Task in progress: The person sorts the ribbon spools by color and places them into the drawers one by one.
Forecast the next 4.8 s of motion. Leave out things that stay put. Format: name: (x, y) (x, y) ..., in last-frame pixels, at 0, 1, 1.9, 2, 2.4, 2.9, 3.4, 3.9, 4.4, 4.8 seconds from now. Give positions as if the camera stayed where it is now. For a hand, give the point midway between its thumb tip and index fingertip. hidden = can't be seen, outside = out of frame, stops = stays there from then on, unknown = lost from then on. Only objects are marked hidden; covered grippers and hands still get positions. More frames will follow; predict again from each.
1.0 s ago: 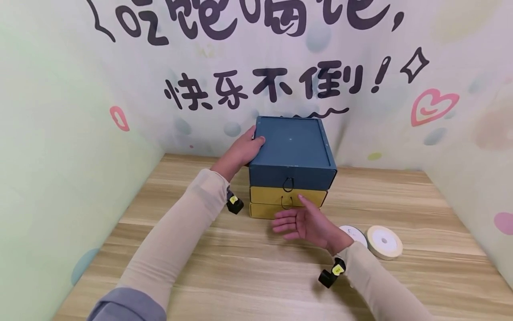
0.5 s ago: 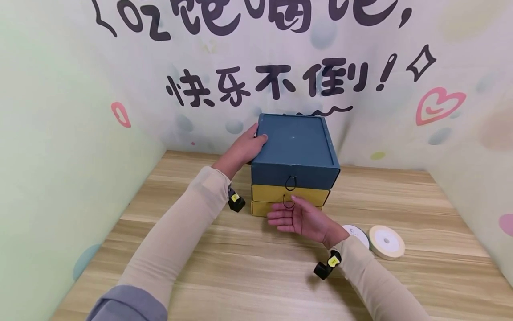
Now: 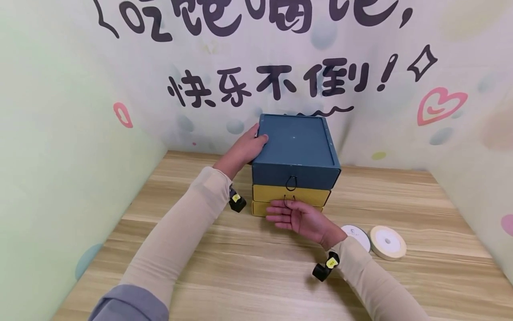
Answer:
yellow drawer with black loop pull: (291, 194) (291, 195) (291, 201) (291, 202) (291, 205) (292, 210) (292, 215) (292, 219) (292, 223) (294, 226)
right hand: (275, 203) (274, 204) (274, 212) (275, 214) (275, 224) (275, 235) (275, 248) (274, 255) (274, 264) (275, 272)

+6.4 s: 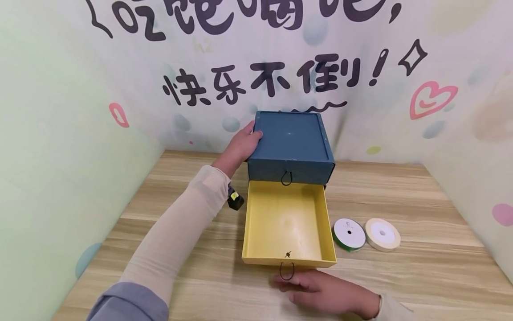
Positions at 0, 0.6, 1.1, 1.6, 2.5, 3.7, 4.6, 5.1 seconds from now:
green ribbon spool with white sides: (349, 234) (349, 234) (349, 234) (349, 234) (349, 234) (348, 232) (352, 224) (354, 219)
right hand: (280, 288) (287, 316) (289, 314) (331, 233) (334, 227) (337, 231) (343, 224) (343, 220)

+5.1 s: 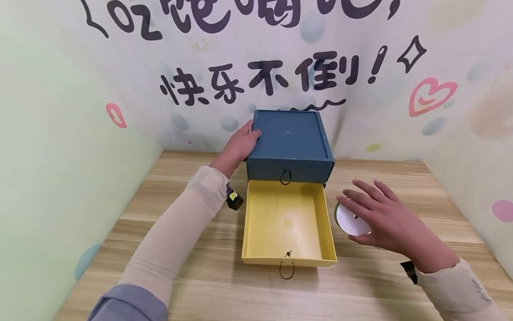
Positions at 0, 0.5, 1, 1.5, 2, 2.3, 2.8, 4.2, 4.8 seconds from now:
green ribbon spool with white sides: (354, 218) (348, 211) (334, 206) (318, 205) (304, 210) (298, 214) (293, 216) (289, 218) (287, 216)
right hand: (343, 218) (335, 215) (326, 212) (311, 211) (297, 215) (292, 219) (287, 221) (282, 224) (284, 224)

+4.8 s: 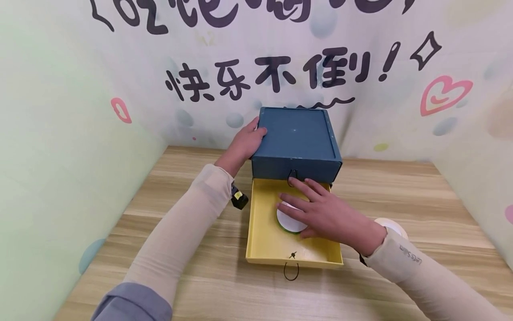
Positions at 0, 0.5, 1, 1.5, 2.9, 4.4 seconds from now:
yellow drawer with black loop pull: (293, 224) (293, 224) (293, 224) (292, 224) (290, 198) (291, 189)
right hand: (289, 224) (291, 226) (282, 248) (280, 238) (288, 181) (287, 172)

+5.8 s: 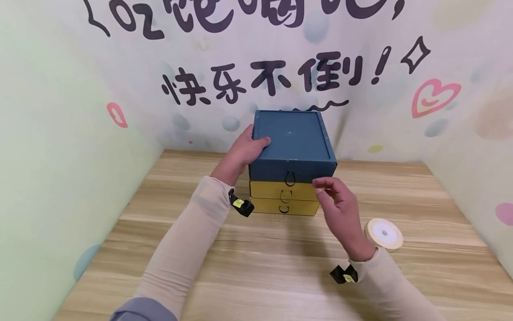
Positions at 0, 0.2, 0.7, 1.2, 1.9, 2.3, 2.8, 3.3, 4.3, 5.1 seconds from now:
right hand: (314, 185) (317, 188) (306, 202) (292, 210) (276, 211) (274, 214) (275, 215) (274, 216) (274, 225) (274, 232)

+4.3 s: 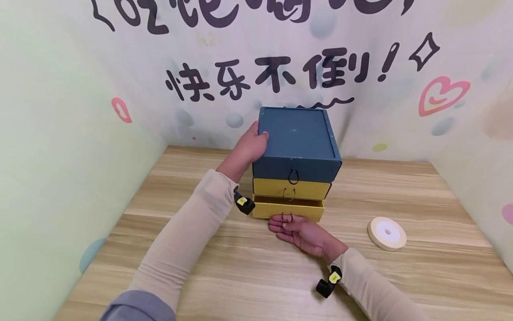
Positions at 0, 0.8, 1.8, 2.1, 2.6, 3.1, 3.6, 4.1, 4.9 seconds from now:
yellow drawer with black loop pull: (288, 209) (289, 213) (289, 220) (289, 224) (290, 230) (291, 234) stops
right hand: (276, 222) (276, 230) (276, 246) (277, 255) (278, 268) (278, 278) (278, 281) (277, 283) (284, 294)

